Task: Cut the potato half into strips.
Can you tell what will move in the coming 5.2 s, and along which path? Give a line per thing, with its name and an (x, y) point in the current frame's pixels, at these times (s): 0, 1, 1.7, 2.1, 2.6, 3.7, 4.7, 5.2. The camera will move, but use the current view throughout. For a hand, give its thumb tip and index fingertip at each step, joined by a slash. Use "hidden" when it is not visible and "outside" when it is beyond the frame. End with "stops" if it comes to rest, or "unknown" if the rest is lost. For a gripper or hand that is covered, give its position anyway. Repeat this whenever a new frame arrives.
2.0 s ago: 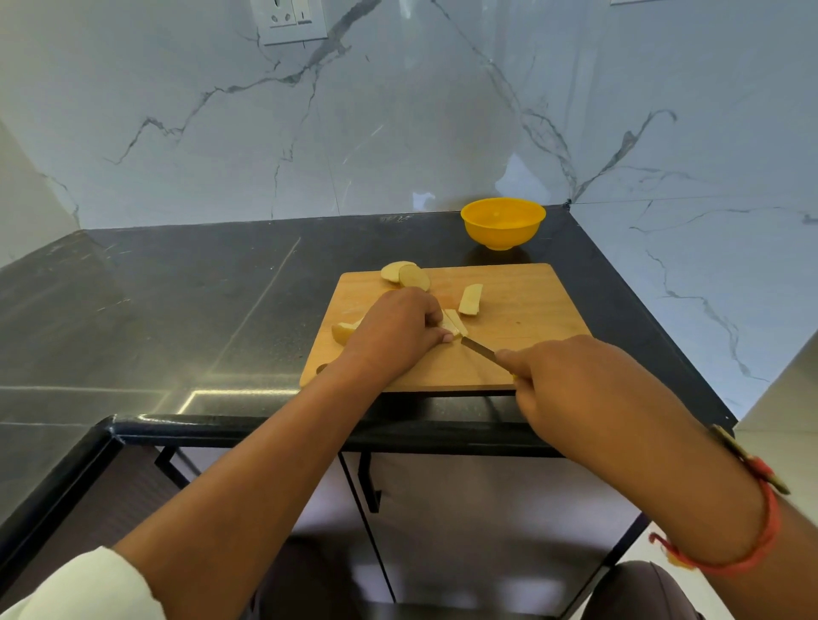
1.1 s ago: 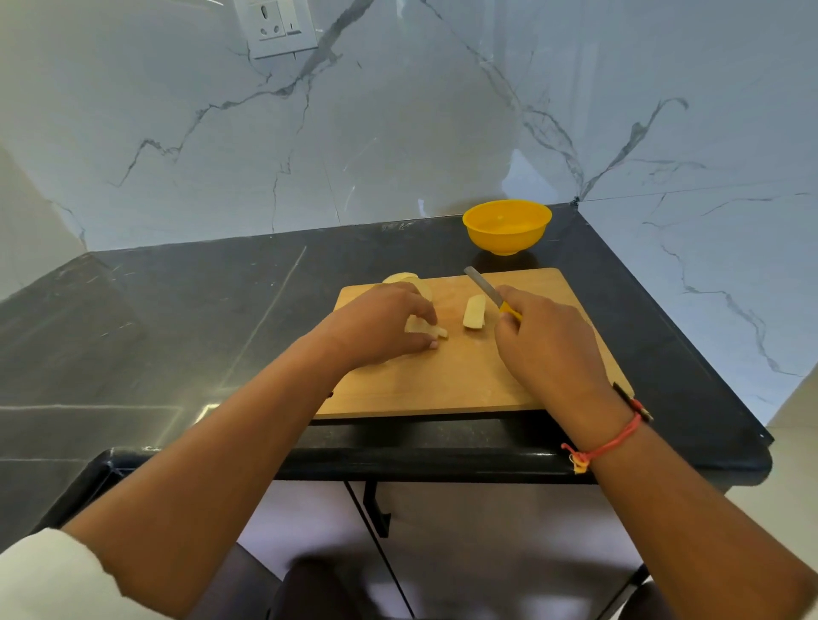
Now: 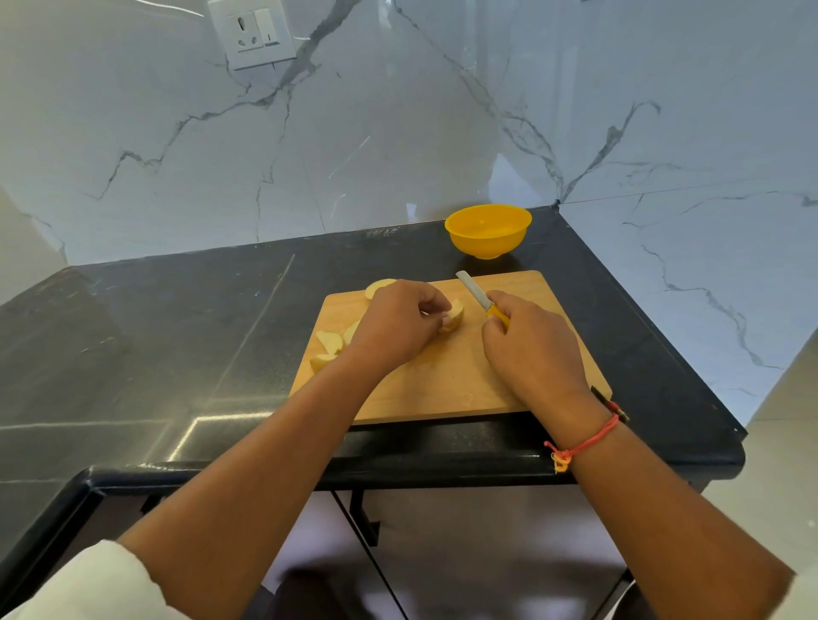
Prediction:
yellow-handled knife: (484, 300) (476, 303) (482, 318) (466, 305) (464, 302) (475, 329) (500, 358) (498, 326)
bunch of potato slices: hidden hidden (465, 340) (459, 335) (457, 332) (455, 334) (455, 334) (446, 325)
potato wedge: (451, 316) (438, 314) (428, 315) stops
left hand: (446, 313)/(448, 300) (430, 313)/(425, 315) (453, 343)/(449, 325) (449, 343)/(454, 330) (455, 336)/(455, 321) (458, 331)/(456, 323) (461, 331)/(459, 322) (457, 336)/(471, 324)
right hand: (492, 310)/(495, 280) (482, 309)/(481, 296) (488, 330)/(483, 311) (478, 320)/(470, 305) (477, 315)/(469, 304) (479, 333)/(474, 327) (519, 371)/(497, 345) (507, 333)/(500, 301)

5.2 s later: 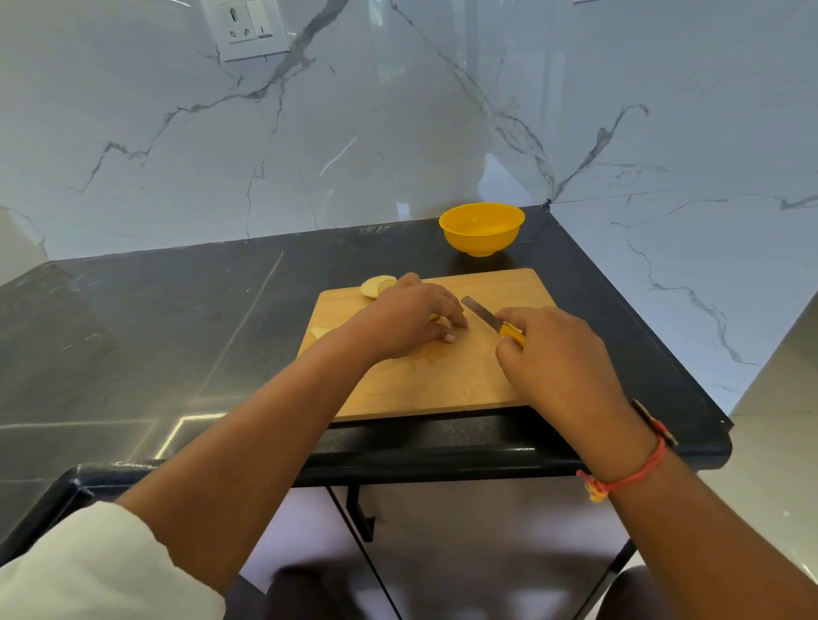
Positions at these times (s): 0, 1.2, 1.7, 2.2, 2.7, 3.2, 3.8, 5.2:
yellow-handled knife: (495, 322) (464, 313) (465, 314) (461, 315) (451, 308) (442, 308) (462, 336) (435, 313)
bunch of potato slices: (442, 321) (373, 319) hidden hidden hidden hidden hidden hidden
left hand: (453, 332)/(467, 320) (394, 325)/(396, 308) (437, 318)/(430, 305) (443, 319)/(434, 307) (440, 319)/(436, 317) stops
right hand: (504, 329)/(496, 298) (471, 317)/(473, 294) (472, 316)/(472, 294) (468, 315)/(462, 298) (455, 309)/(449, 296) (444, 316)/(443, 303) (477, 375)/(466, 344) (441, 332)/(439, 311)

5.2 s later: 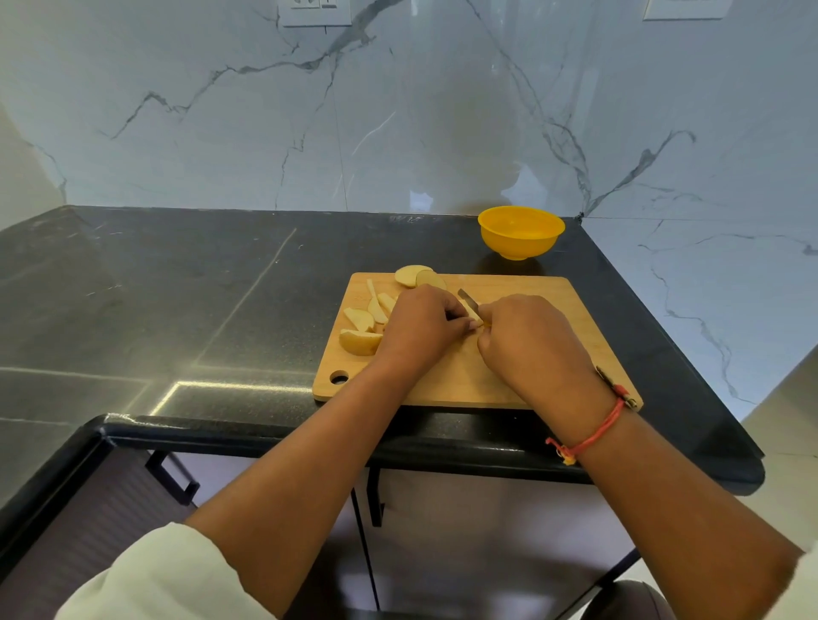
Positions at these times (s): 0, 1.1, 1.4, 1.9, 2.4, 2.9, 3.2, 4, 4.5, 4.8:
yellow-handled knife: (476, 309) (532, 319) (519, 296) (517, 303) (507, 308) (502, 309) (500, 310) (505, 309) stops
potato wedge: (469, 313) (476, 313) (475, 314) (474, 311) (452, 318) (424, 326) (408, 320) (404, 326) hidden hidden
rounded potato piece with skin: (429, 280) (429, 280) (429, 280) (429, 280) (429, 280) (429, 280) (429, 280) (447, 290) (472, 318) (470, 316)
left hand: (472, 317)/(469, 314) (461, 306)/(468, 309) (451, 304)/(475, 281) (475, 324)/(494, 306) (461, 328)/(462, 315) (423, 328)/(424, 316) (410, 323)/(399, 314) (442, 291)/(448, 279) (478, 327)/(474, 304) (478, 320)/(471, 294)
right hand: (481, 328)/(478, 307) (543, 333)/(529, 299) (529, 303)/(527, 279) (522, 308)/(523, 290) (512, 312)/(510, 299) (508, 316)/(504, 305) (505, 316)/(501, 305) (509, 315)/(507, 304) (513, 311)/(512, 298) (509, 312)/(510, 297)

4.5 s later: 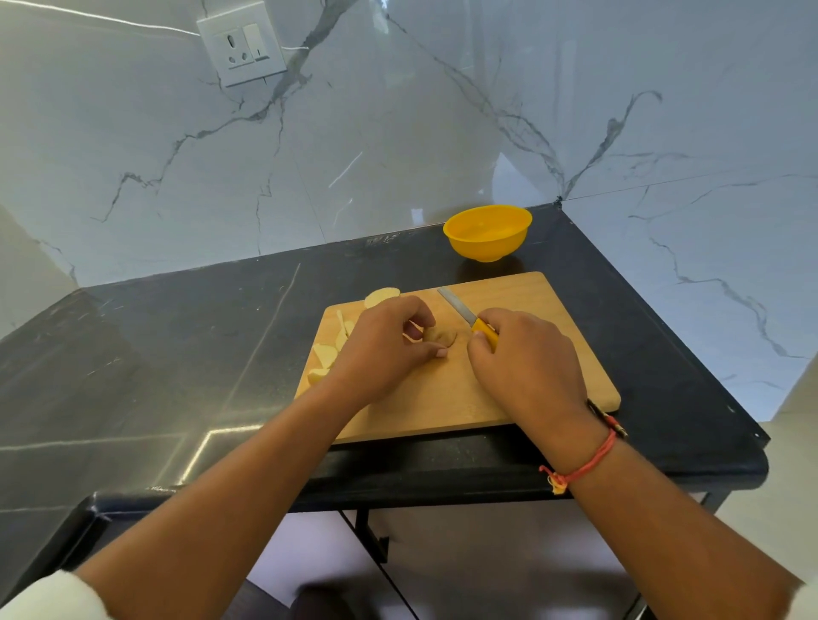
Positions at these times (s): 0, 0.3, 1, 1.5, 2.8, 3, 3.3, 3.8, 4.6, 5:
yellow-handled knife: (470, 318) (467, 318) (467, 319) (469, 317) (446, 313) (444, 311) (441, 307) (450, 316) (463, 330) (463, 336)
rounded potato piece with skin: (437, 336) (439, 333) (429, 319) (435, 317) (434, 315) (432, 314) (434, 315) (442, 318) (437, 319) (435, 317)
left hand: (445, 344)/(436, 321) (445, 336)/(437, 310) (442, 330)/(430, 299) (454, 326)/(439, 294) (450, 322)/(431, 303) (450, 322)/(432, 303) (451, 323)/(435, 304) (456, 330)/(440, 315) (453, 331)/(450, 302) (451, 327)/(444, 300)
right hand: (473, 323)/(474, 308) (469, 325)/(472, 307) (468, 324)/(472, 306) (471, 322)/(477, 303) (444, 325)/(444, 292) (443, 322)/(443, 292) (441, 317)/(440, 290) (449, 322)/(448, 301) (456, 331)/(450, 311) (463, 352)/(449, 314)

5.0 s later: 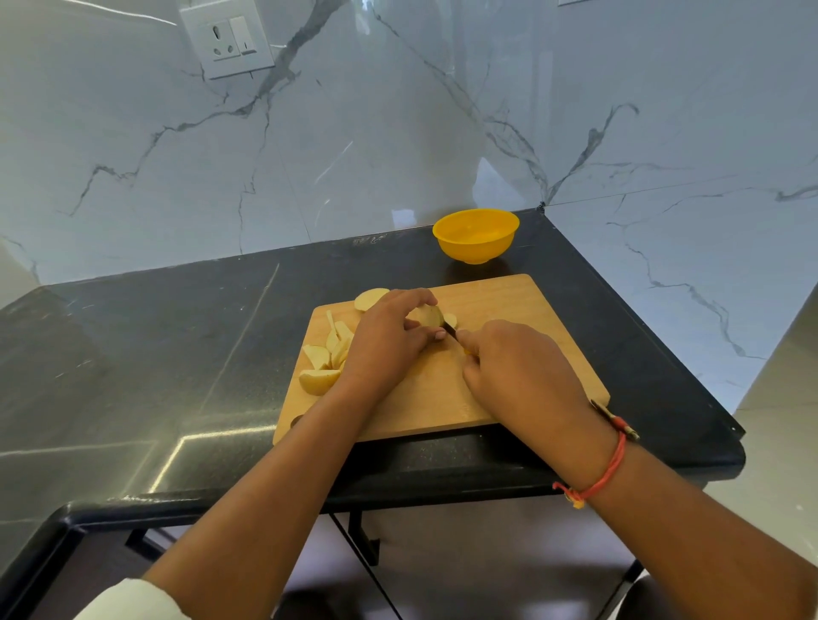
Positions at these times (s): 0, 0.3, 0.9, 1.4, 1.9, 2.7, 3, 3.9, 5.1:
yellow-handled knife: (456, 336) (465, 323) (473, 326) (455, 333) (442, 329) (446, 343) (459, 356) (434, 327) (445, 349)
rounded potato piece with skin: (428, 317) (417, 313) (426, 338) (426, 330) stops
left hand: (444, 328)/(437, 300) (440, 324)/(427, 298) (433, 338)/(418, 315) (428, 332)/(418, 307) (435, 332)/(416, 315) stops
right hand: (457, 352)/(443, 315) (479, 338)/(462, 301) (476, 334)/(469, 301) (456, 340)/(452, 313) (446, 335)/(442, 308) (449, 355)/(437, 325) (471, 374)/(451, 335) (436, 329)/(429, 305) (452, 362)/(438, 339)

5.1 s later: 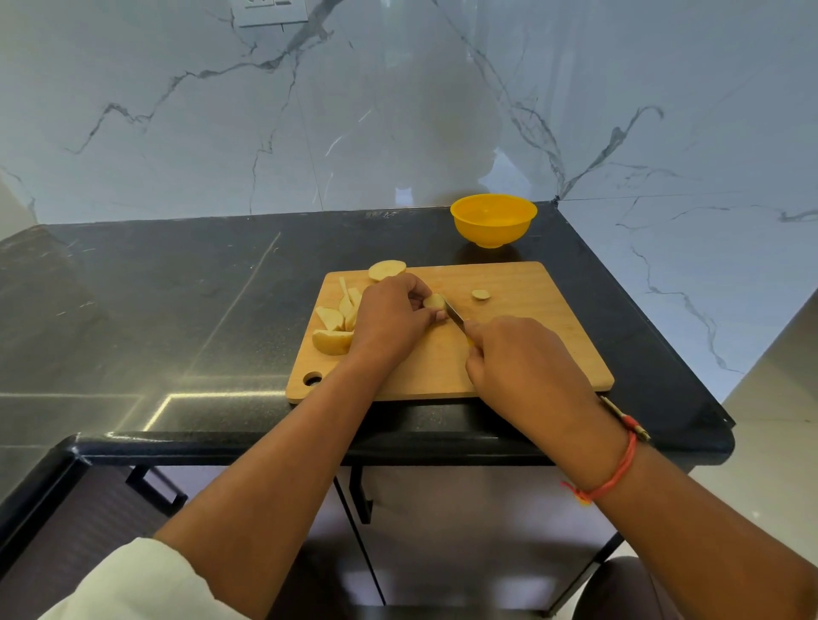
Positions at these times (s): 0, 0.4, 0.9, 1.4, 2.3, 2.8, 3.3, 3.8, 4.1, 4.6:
yellow-handled knife: (460, 322) (470, 332) (481, 323) (447, 304) (453, 321) (472, 334) (441, 302) (437, 304) (435, 305) (451, 322)
left hand: (444, 309)/(429, 292) (444, 309)/(429, 291) (444, 309)/(428, 290) (443, 308)/(426, 292) (437, 307)/(427, 294) (437, 308)/(427, 294) (441, 308)/(408, 278) (439, 307)/(410, 284) stops
right hand: (467, 334)/(454, 312) (482, 349)/(463, 312) (488, 344)/(476, 306) (455, 315)/(448, 280) (465, 339)/(450, 306) (489, 355)/(468, 318) (452, 315)/(445, 282) (444, 309)/(435, 275) (439, 317)/(431, 282) (463, 336)/(445, 310)

